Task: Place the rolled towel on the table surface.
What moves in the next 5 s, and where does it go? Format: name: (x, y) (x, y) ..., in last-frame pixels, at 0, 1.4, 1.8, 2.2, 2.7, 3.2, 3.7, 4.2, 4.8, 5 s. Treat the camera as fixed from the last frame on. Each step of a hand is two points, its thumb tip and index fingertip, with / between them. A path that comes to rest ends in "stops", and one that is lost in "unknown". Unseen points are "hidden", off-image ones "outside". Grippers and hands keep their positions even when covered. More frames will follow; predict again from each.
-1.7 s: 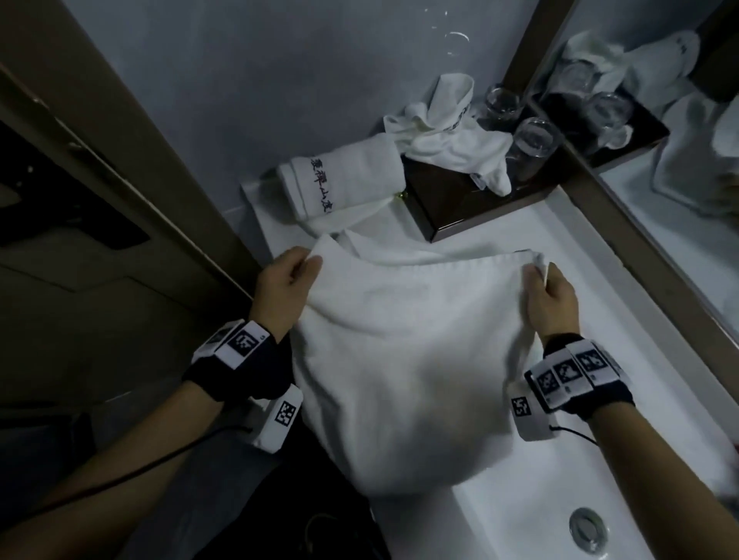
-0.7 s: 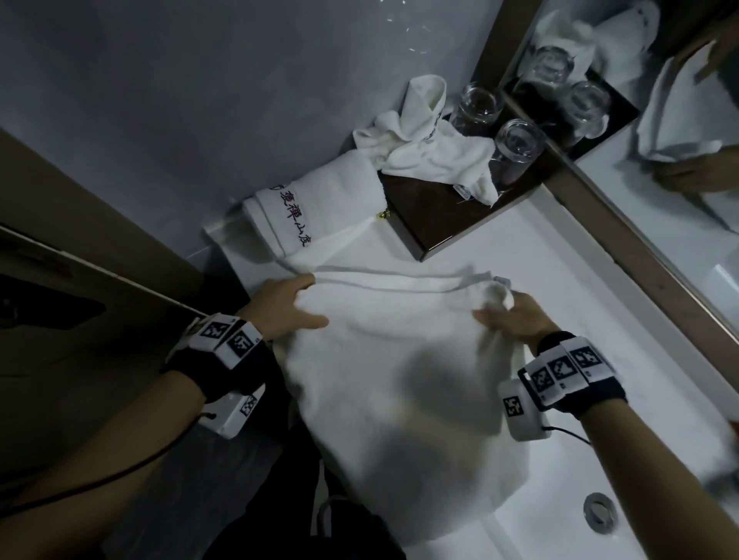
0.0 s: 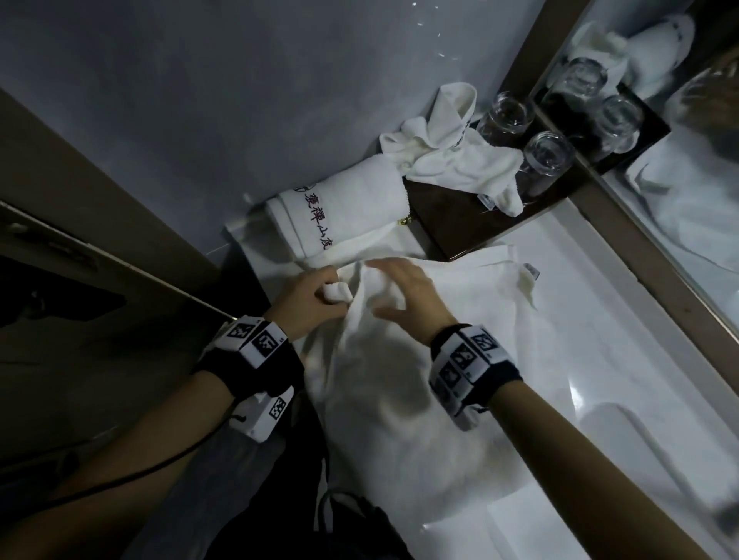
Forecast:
white towel with red lettering: (421, 387) (417, 398) (397, 381) (411, 380) (425, 387) (429, 400) (421, 415) (427, 419) (436, 407) (441, 404)
left hand: (347, 309)/(339, 296) (353, 313)/(348, 289) (310, 383)/(320, 390) (330, 425)/(318, 406) (390, 499)/(338, 417) (355, 520)/(325, 442) (335, 511)/(316, 484) (277, 500)/(270, 508) (305, 440)/(297, 412) (357, 379)/(333, 339)
right hand: (374, 311)/(372, 266) (352, 270)/(355, 267) (361, 248)/(361, 239) (418, 323)/(420, 291) (516, 395)/(556, 386) (539, 439)/(561, 456) (536, 447)/(548, 465) (563, 471)/(601, 503) (584, 432)/(581, 413) (567, 387)/(569, 366)

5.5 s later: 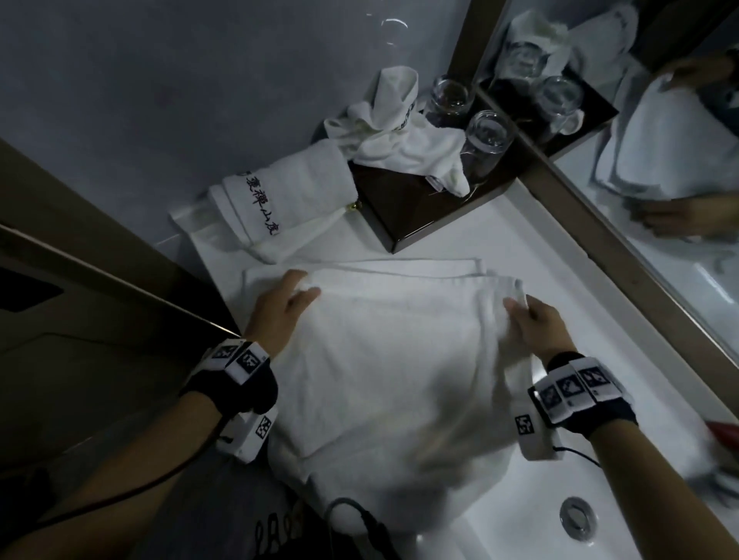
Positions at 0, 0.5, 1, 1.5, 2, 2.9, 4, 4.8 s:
white towel with red lettering: (395, 387) (382, 378) (387, 366) (387, 374) (385, 379) (383, 383) (377, 389) (383, 384)
left hand: (314, 289)/(310, 277) (258, 280)/(250, 275) (272, 249)/(267, 257) (271, 331)/(245, 301) (305, 434)/(282, 399) (257, 505)/(250, 503) (213, 481)/(209, 497) (236, 482)/(234, 458)
right hand: (506, 299)/(502, 316) (473, 277)/(480, 289) (489, 248)/(500, 266) (482, 292)/(506, 282) (488, 383)/(522, 413) (497, 483)/(520, 448) (533, 479)/(550, 508) (497, 466)/(498, 465)

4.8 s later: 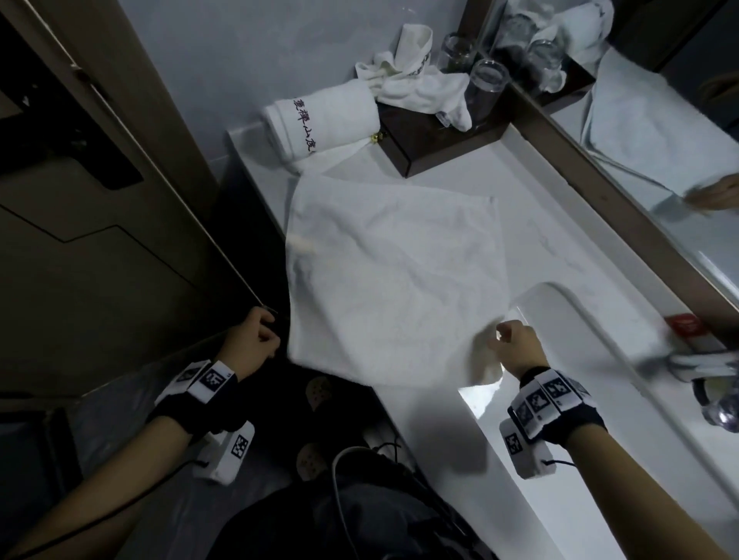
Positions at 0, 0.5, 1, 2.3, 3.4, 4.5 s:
left hand: (275, 339)/(273, 324) (358, 247)/(366, 223) (383, 217)/(386, 193) (388, 182)/(378, 187) (315, 230)/(289, 209) (307, 347)/(299, 331)
right hand: (490, 337)/(491, 339) (475, 248)/(495, 238) (478, 203)/(491, 201) (493, 189)/(499, 203) (485, 216)/(496, 244) (482, 332)/(486, 338)

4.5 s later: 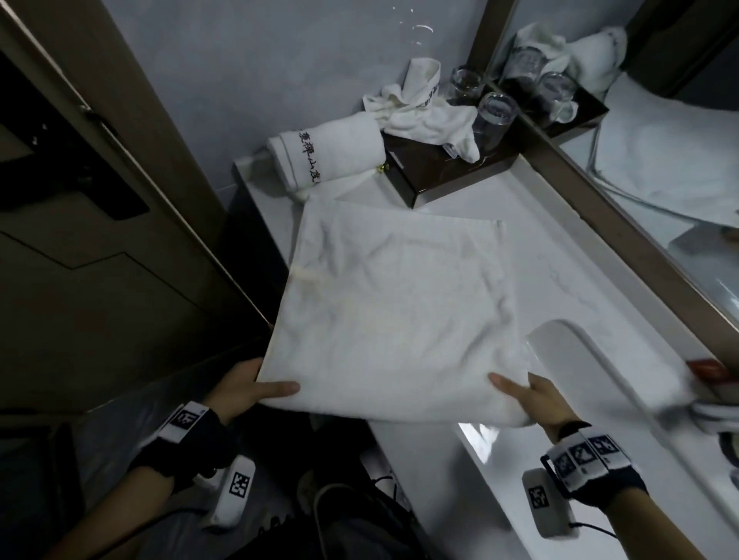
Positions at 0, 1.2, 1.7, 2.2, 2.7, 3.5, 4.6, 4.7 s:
white towel with red lettering: (395, 314) (395, 311) (388, 305) (387, 302) (390, 299) (404, 299) (397, 287) (397, 286)
left hand: (303, 388)/(297, 367) (261, 353)/(272, 349) (264, 263)/(266, 277) (274, 284)/(258, 260) (376, 364)/(361, 293) (283, 278)/(284, 269) (368, 327)/(378, 284) (368, 327)/(379, 284)
right hand: (488, 374)/(492, 379) (536, 368)/(528, 359) (523, 279)/(532, 296) (488, 257)/(502, 251) (427, 360)/(430, 287) (510, 294)/(526, 318) (499, 328)/(514, 328) (500, 325)/(513, 325)

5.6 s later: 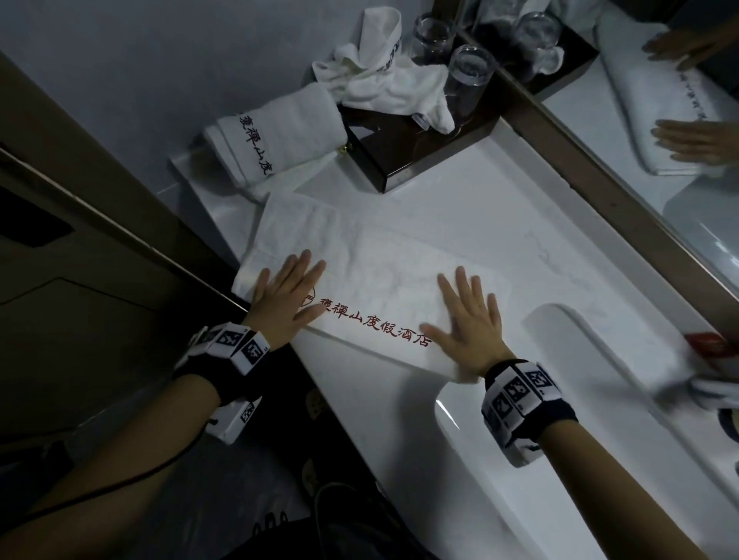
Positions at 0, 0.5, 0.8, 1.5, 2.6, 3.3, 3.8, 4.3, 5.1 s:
white towel with red lettering: (372, 283) (374, 281) (371, 276) (376, 283) (374, 286) (413, 277) (289, 190) (335, 299) (334, 332)
left hand: (322, 302)/(320, 260) (267, 281)/(247, 263) (265, 286)/(240, 275) (265, 291)/(244, 277) (319, 241)/(277, 197) (344, 301)/(360, 271) (284, 259)/(223, 202) (361, 414)/(351, 356) (336, 427)/(276, 372)
right hand: (423, 322)/(440, 272) (400, 368)/(395, 310) (419, 338)/(405, 305) (463, 367)/(403, 318) (451, 270)/(454, 241) (329, 248)/(325, 258) (301, 199)/(280, 177) (421, 341)/(411, 339) (410, 396)/(420, 384)

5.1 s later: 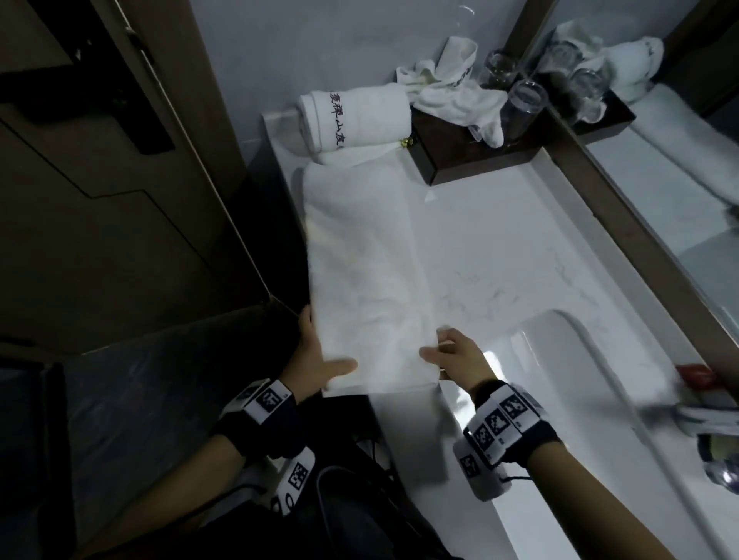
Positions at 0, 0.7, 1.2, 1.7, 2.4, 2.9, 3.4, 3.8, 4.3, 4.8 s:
white towel with red lettering: (369, 277) (367, 281) (365, 278) (367, 270) (366, 259) (365, 261) (374, 286) (374, 281) (376, 281) (377, 289)
left hand: (352, 360)/(310, 303) (356, 381)/(354, 318) (349, 371)/(364, 339) (342, 340)/(332, 348) (317, 368)/(363, 334) (337, 336)/(362, 308) (347, 365)/(358, 333) (340, 347)/(352, 318) (335, 343)/(356, 311) (335, 300)/(337, 277)
right hand: (421, 350)/(432, 344) (368, 403)/(396, 321) (433, 373)/(385, 335) (411, 333)/(417, 344) (417, 342)/(407, 323) (422, 356)/(400, 320) (419, 356)/(411, 337) (409, 306)/(428, 303) (421, 346)/(414, 311) (420, 291)/(433, 300)

